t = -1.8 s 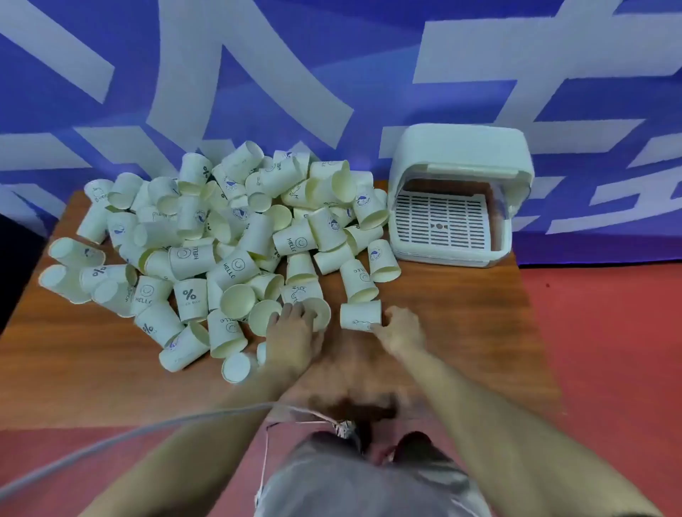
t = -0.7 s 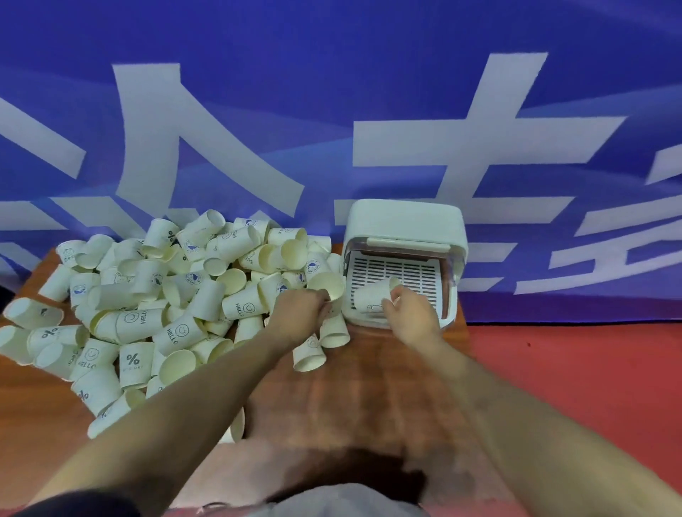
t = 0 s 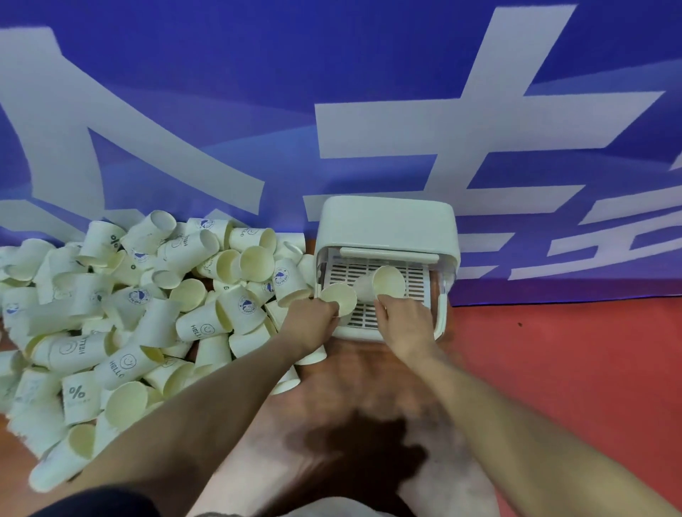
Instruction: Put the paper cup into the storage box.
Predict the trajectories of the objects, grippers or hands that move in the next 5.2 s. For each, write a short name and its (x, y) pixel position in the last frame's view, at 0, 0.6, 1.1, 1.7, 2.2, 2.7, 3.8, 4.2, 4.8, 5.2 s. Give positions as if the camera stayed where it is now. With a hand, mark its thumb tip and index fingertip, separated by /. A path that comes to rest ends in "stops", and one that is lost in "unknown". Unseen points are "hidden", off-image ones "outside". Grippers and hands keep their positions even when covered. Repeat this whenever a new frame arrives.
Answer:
white paper cup: (338, 300) (335, 306) (338, 322) (332, 335) hidden hidden hidden hidden hidden hidden
white paper cup with dark print: (380, 284) (357, 291) (348, 309) (338, 318) (332, 327) hidden hidden hidden (328, 347) hidden
white paper cup: (222, 267) (222, 267) (222, 267) (222, 267) (222, 267) (222, 267) (221, 264) (211, 278) (316, 313) (344, 313)
white paper cup: (253, 264) (253, 264) (253, 264) (253, 264) (253, 264) (253, 264) (253, 263) (261, 288) (360, 317) (405, 309)
left hand: (336, 312)/(328, 313) (339, 319)/(325, 323) (339, 341)/(333, 344) (326, 343)/(312, 340) (255, 354)/(240, 350) (219, 309)/(205, 268) (209, 278)/(212, 284) (205, 293)/(199, 302) (313, 338)/(296, 341) (346, 332)/(333, 330)
right hand: (378, 298)/(382, 308) (371, 324)/(369, 321) (373, 350)/(369, 344) (352, 335)/(353, 333) (334, 339)/(338, 328) (255, 311)/(252, 275) (257, 284)/(264, 283) (276, 319)/(281, 319) (375, 340)/(372, 329) (415, 334)/(414, 328)

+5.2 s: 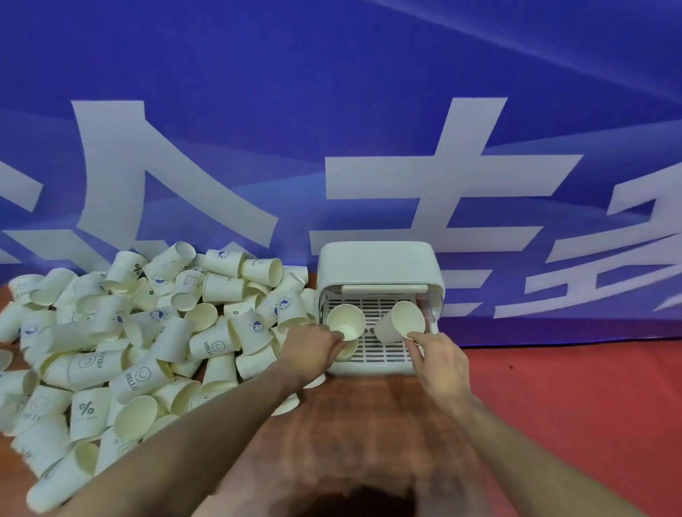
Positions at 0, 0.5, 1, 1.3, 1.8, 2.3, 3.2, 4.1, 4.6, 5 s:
white paper cup: (345, 323) (340, 336) (340, 338) (335, 343) (335, 343) hidden hidden hidden hidden hidden
white paper cup: (400, 322) (387, 323) (379, 322) (352, 326) (342, 336) (332, 335) (339, 336) (339, 336) (339, 336) hidden
paper cup with HELLO smiley: (214, 340) (214, 340) (214, 340) (214, 340) (214, 340) (214, 340) (222, 335) (221, 322) (309, 308) (345, 325)
paper cup with blue logo: (290, 307) (290, 307) (290, 307) (290, 307) (290, 307) (290, 307) (288, 308) (292, 327) (373, 322) (406, 323)
left hand: (348, 338)/(335, 339) (341, 348)/(330, 348) (337, 355)/(331, 338) (321, 362)/(316, 341) (286, 365)/(280, 346) (265, 352)/(261, 331) (212, 335)/(222, 334) (216, 330)/(208, 334) (315, 319)/(304, 320) (353, 336)/(335, 341)
right hand: (409, 340)/(408, 337) (397, 336)/(397, 336) (388, 343)/(388, 340) (363, 353)/(364, 347) (353, 348)/(355, 352) (318, 334)/(324, 330) (297, 317)/(305, 316) (309, 324)/(316, 340) (390, 331)/(389, 351) (424, 332)/(423, 351)

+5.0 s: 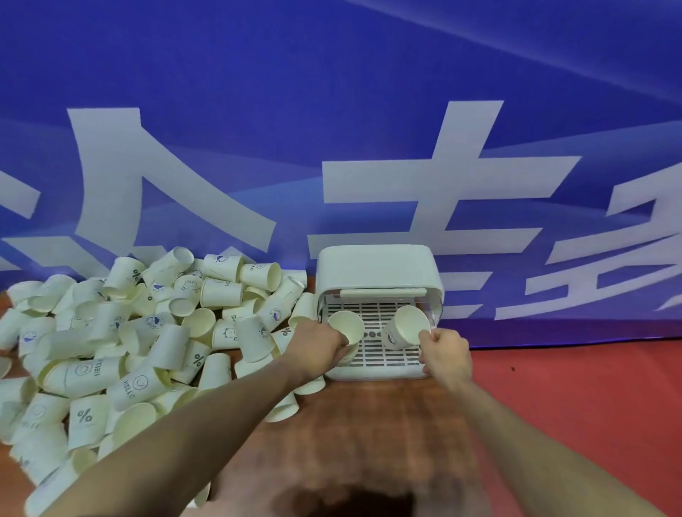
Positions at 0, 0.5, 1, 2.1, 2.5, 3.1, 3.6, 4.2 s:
paper cup with HELLO smiley: (344, 329) (342, 338) (335, 343) hidden hidden hidden hidden hidden
paper cup with blue logo: (406, 326) (377, 325) (350, 331) (338, 339) stops
left hand: (352, 340)/(334, 345) (346, 352)/(334, 349) (320, 356)/(312, 350) (272, 369)/(267, 353) (234, 395)/(229, 370) (185, 306)/(179, 287) (169, 267)/(158, 264) (170, 266)/(165, 276)
right hand: (424, 335)/(423, 354) (396, 322)/(398, 343) (367, 325)/(376, 346) (325, 341)/(334, 346) (288, 370)/(293, 358) (237, 304)/(244, 294) (262, 276)/(274, 275) (263, 278)/(272, 282)

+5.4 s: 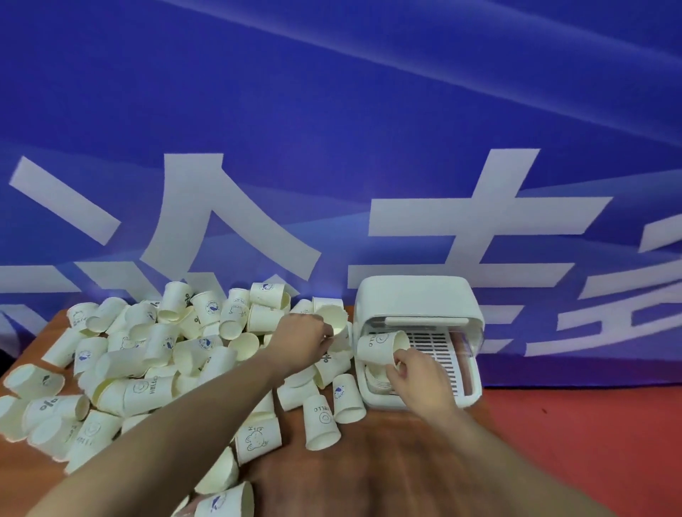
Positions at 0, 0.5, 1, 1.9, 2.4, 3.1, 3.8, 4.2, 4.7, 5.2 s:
white paper cup: (329, 321) (387, 350) (387, 365) hidden hidden hidden hidden hidden hidden hidden
paper cup with HELLO smiley: (383, 348) (435, 362) (430, 351) (380, 366) hidden hidden hidden hidden (377, 354) hidden
paper cup with blue logo: (197, 352) (197, 352) (197, 352) (197, 352) (197, 352) (197, 352) (200, 345) (183, 333) (211, 327) (297, 331)
white paper cup: (266, 319) (266, 319) (266, 319) (266, 319) (266, 319) (266, 319) (258, 316) (267, 312) (289, 324) (361, 336)
left hand: (334, 332)/(330, 333) (389, 361)/(376, 363) (385, 374)/(382, 360) (300, 382)/(295, 370) (250, 369)/(244, 356) (198, 330)/(184, 333) (192, 338)/(179, 356) (191, 332)/(186, 343) (219, 332)/(210, 344) (306, 342)/(293, 347)
right hand: (391, 366)/(405, 377) (442, 376)/(454, 388) (435, 367)/(445, 376) (401, 379)/(393, 369) (332, 355)/(332, 346) (291, 329)/(291, 321) (266, 320)/(250, 311) (283, 316)/(273, 311) (294, 353)/(307, 350) (355, 353)/(368, 353)

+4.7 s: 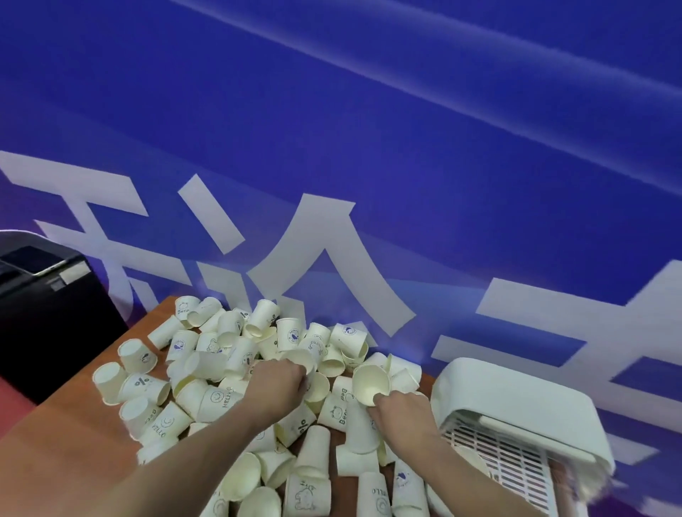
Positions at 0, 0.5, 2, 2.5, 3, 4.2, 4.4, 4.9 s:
paper cup with blue logo: (297, 365) (382, 401) (475, 470) (481, 475) (476, 480) hidden hidden hidden
white paper cup: (370, 385) (449, 430) (525, 484) (524, 477) (491, 463) (460, 465) hidden hidden
left hand: (304, 373)/(292, 381) (391, 418)/(373, 417) (479, 494)/(452, 483) (465, 480)/(447, 468) (431, 468)/(415, 457) (392, 448)/(380, 437) (372, 443)/(360, 432) (301, 381)/(295, 374)
right hand: (371, 422)/(386, 424) (446, 454)/(457, 456) (531, 498)/(535, 502) outside outside (472, 478)/(470, 462) (441, 460)/(442, 451) (364, 395)/(371, 393)

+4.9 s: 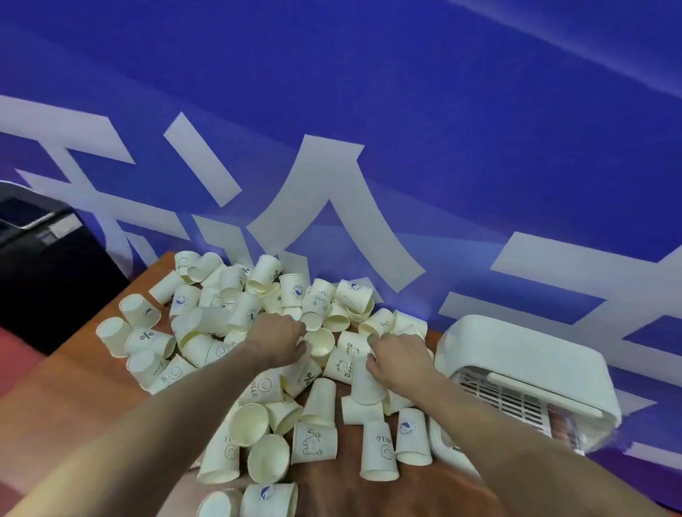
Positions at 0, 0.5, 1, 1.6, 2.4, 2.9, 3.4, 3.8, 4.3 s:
paper cup with animal drawing: (317, 306) (313, 310) (313, 316) (322, 311) (449, 383) (505, 420) (489, 428) (482, 435) hidden
paper cup with blue logo: (355, 295) (353, 294) (353, 296) (379, 306) (502, 418) (556, 455) (552, 458) (503, 417) (470, 412)
left hand: (306, 337)/(299, 329) (309, 290)/(304, 290) (309, 297)/(305, 294) (320, 299)/(313, 299) (434, 379)/(421, 374) (498, 431)/(479, 420) (476, 436)/(462, 422) (444, 399)/(432, 386) (389, 395)/(380, 386)
right hand: (370, 351)/(377, 349) (360, 300)/(370, 302) (357, 297)/(362, 302) (378, 314)/(382, 317) (511, 440)/(538, 463) (566, 477)/(589, 501) (562, 479)/(575, 499) (522, 442)/(524, 442) (500, 439)/(486, 427)

